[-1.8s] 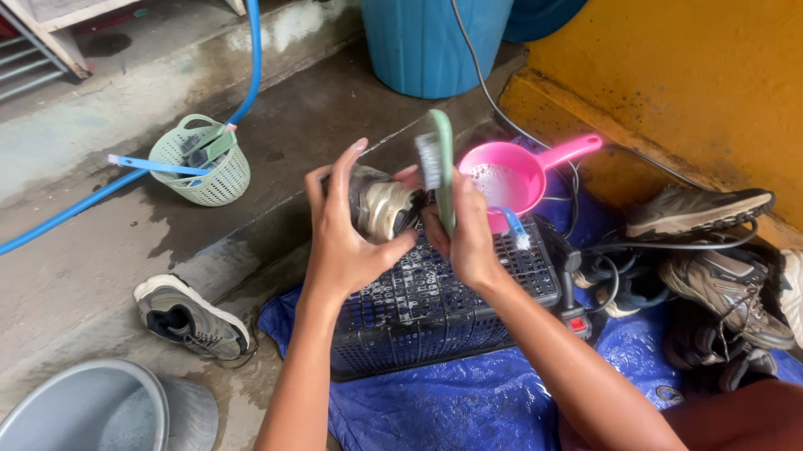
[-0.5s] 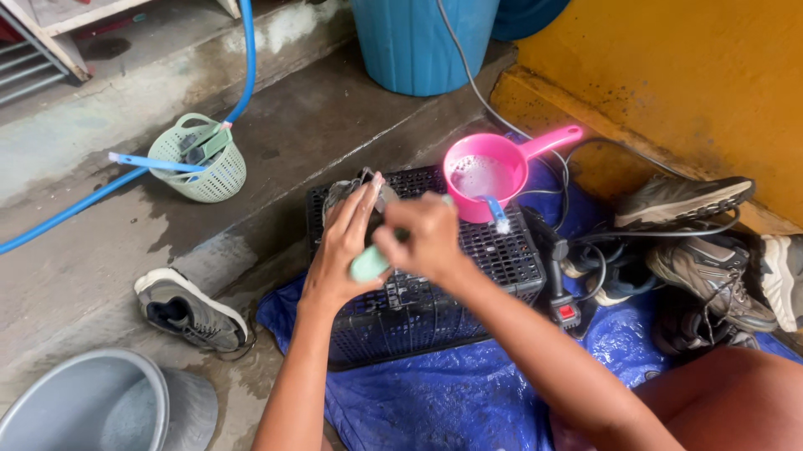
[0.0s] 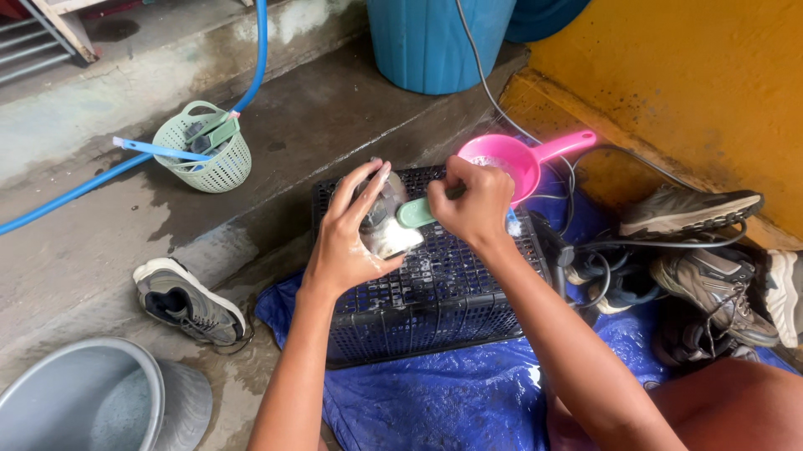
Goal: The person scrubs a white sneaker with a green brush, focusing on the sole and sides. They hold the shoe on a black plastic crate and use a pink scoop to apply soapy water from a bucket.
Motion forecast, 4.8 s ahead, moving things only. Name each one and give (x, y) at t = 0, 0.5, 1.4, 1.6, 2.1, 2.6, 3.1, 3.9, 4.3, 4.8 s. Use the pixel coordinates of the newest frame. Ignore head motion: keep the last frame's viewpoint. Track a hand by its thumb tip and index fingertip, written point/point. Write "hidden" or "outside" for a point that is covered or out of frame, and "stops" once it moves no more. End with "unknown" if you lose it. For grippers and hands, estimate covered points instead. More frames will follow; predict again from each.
grey sneaker with white sole: (383, 218) (374, 201) (390, 206) (390, 181) (386, 209) (392, 192) (407, 188) (412, 193) (407, 198) (406, 205)
green scrub brush: (430, 207) (392, 242) (434, 187) (409, 194) (413, 197) (405, 209) (430, 154) (434, 165) (435, 171) (421, 184)
left hand: (402, 253)/(388, 165) (417, 247)/(398, 174) (431, 228)/(387, 157) (426, 214)/(404, 149) (409, 247)/(403, 175) (425, 242)/(411, 175) (426, 221)/(413, 150) (435, 228)/(416, 156) (428, 236)/(412, 162) (426, 239)/(412, 167)
right hand: (441, 186)/(456, 196) (400, 215)/(411, 227) (437, 158)/(455, 164) (404, 164)/(423, 165) (414, 169)/(429, 171) (400, 180)/(416, 181) (435, 126)/(452, 130) (436, 141)/(452, 142) (441, 141)/(454, 143) (422, 159)/(436, 161)

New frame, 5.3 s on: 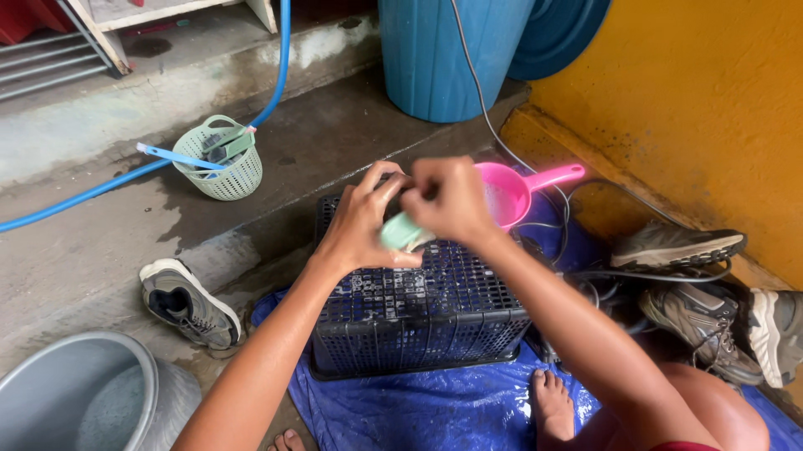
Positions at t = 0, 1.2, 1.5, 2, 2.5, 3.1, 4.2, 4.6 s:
grey sneaker with white sole: (398, 217) (399, 217) (399, 218) (415, 226) (410, 218) (398, 199) (403, 219) (409, 223)
green scrub brush: (409, 223) (416, 224) (406, 233) (442, 196) (430, 192) (426, 166) (414, 195) (417, 194)
left hand: (421, 255)/(415, 193) (423, 254)/(418, 192) (425, 252)/(418, 196) (429, 257)/(422, 193) (431, 243)/(418, 182) (400, 225)/(391, 160) (443, 227)/(409, 160) (444, 240)/(414, 169)
right hand: (409, 194)/(422, 198) (419, 190)/(433, 196) (403, 201)/(416, 206) (436, 174)/(449, 180) (436, 162)/(449, 169) (431, 135)/(421, 170) (425, 160)/(420, 178) (425, 165)/(422, 183)

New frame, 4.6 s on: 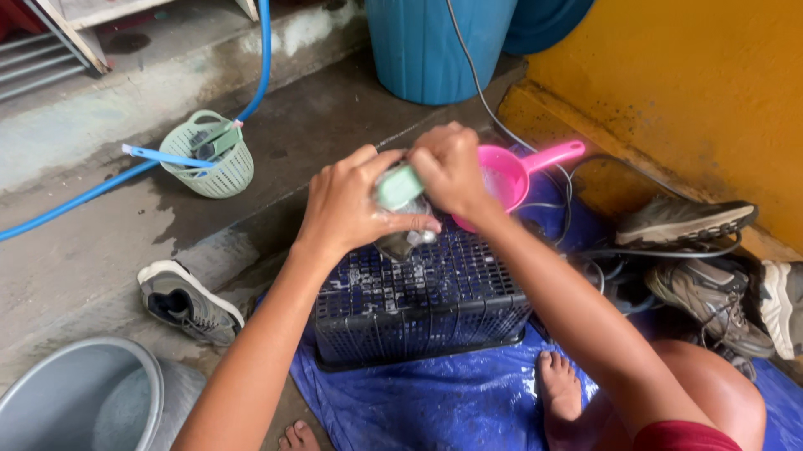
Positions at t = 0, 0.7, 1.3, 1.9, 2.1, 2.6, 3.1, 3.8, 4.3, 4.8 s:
green scrub brush: (409, 183) (430, 160) (412, 181) (406, 186) (436, 162) (417, 181) (413, 184) (412, 183) (417, 181) (432, 169)
left hand: (436, 232)/(403, 158) (443, 219)/(408, 180) (434, 218)/(409, 165) (427, 220)/(405, 165) (428, 217)/(407, 163) (432, 222)/(412, 168) (427, 221)/(407, 166) (429, 224)/(409, 169) stops
right hand: (415, 153)/(414, 171) (440, 139)/(448, 163) (430, 144)/(431, 166) (415, 153)/(422, 176) (447, 143)/(456, 167) (425, 153)/(426, 173) (420, 150)/(428, 176) (422, 156)/(417, 175) (426, 155)/(424, 173) (440, 145)/(445, 167)

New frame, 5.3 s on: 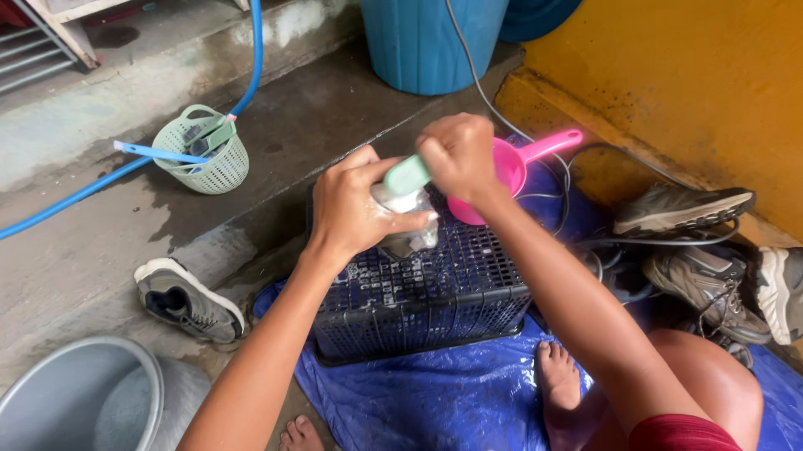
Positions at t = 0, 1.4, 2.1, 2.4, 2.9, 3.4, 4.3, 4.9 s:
grey sneaker with white sole: (404, 215) (407, 231) (400, 207) (393, 207) (382, 202) (383, 196) (408, 217) (410, 221)
green scrub brush: (418, 170) (403, 195) (441, 151) (444, 152) (485, 166) (479, 153) (409, 177) (411, 183)
left hand: (431, 218)/(410, 170) (428, 225)/(408, 170) (423, 218)/(407, 163) (415, 222)/(399, 163) (405, 213)/(396, 155) (406, 206)/(398, 151) (426, 205)/(406, 161) (425, 208)/(405, 161)
right hand: (423, 140)/(434, 163) (403, 154)/(425, 182) (451, 129)/(460, 152) (458, 127)/(470, 149) (490, 156)/(505, 158) (489, 141)/(481, 142) (424, 144)/(432, 164) (423, 151)/(430, 169)

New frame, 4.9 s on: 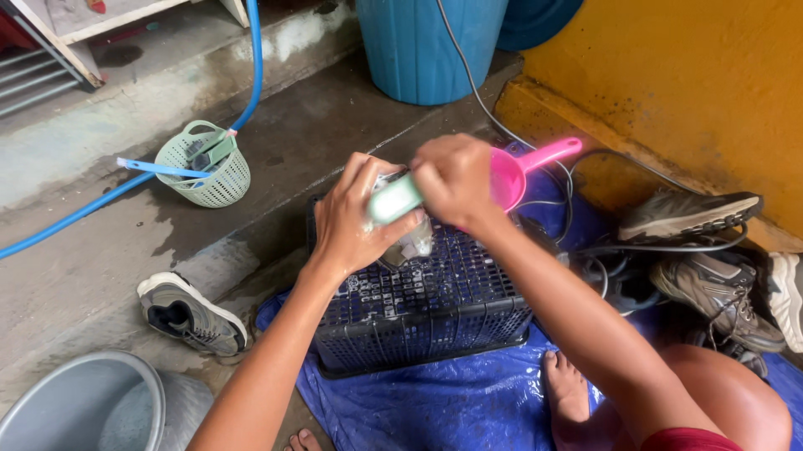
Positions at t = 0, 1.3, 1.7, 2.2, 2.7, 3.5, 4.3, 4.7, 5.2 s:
grey sneaker with white sole: (405, 234) (401, 244) (398, 233) (399, 242) (395, 240) (381, 226) (391, 215) (383, 222) (385, 239)
green scrub brush: (406, 195) (390, 210) (405, 190) (393, 204) (386, 200) (401, 186) (406, 163) (398, 181) (382, 210)
left hand: (420, 221)/(399, 174) (412, 224)/(398, 180) (416, 219)/(400, 177) (411, 223)/(396, 181) (408, 219)/(392, 177) (396, 222)/(374, 183) (407, 209)/(379, 178) (396, 210)/(368, 179) (394, 227)/(379, 184)
right hand: (418, 163)/(425, 181) (398, 175)/(410, 192) (414, 158)/(426, 175) (404, 170)/(421, 192) (397, 171)/(412, 193) (418, 164)/(430, 191) (424, 156)/(426, 184) (417, 165)/(427, 194) (398, 179)/(407, 202)

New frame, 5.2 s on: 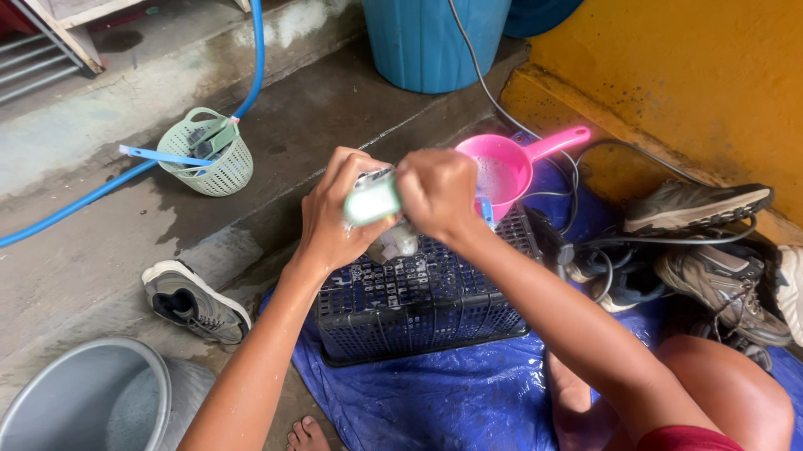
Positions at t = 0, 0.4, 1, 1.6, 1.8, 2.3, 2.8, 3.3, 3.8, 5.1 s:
grey sneaker with white sole: (389, 229) (386, 215) (374, 224) (381, 216) (384, 208) (384, 232) (390, 223) (390, 214) (389, 226) (361, 185)
green scrub brush: (386, 199) (405, 172) (389, 194) (390, 180) (403, 160) (393, 204) (397, 190) (403, 179) (408, 191) (400, 147)
left hand: (398, 217)/(384, 172) (396, 218)/(377, 176) (396, 224)/(379, 177) (400, 215)/(373, 172) (403, 212)/(374, 169) (405, 224)/(380, 181) (410, 223)/(386, 178) (410, 215)/(383, 172) (406, 231)/(380, 187) (367, 193)/(333, 132)
right hand: (403, 168)/(412, 192) (427, 148)/(442, 176) (416, 168)/(426, 193) (419, 157)/(430, 188) (433, 141)/(444, 170) (419, 176)/(432, 205) (428, 165)/(434, 196) (426, 156)/(441, 187) (434, 166)/(445, 200) (399, 138)/(407, 158)

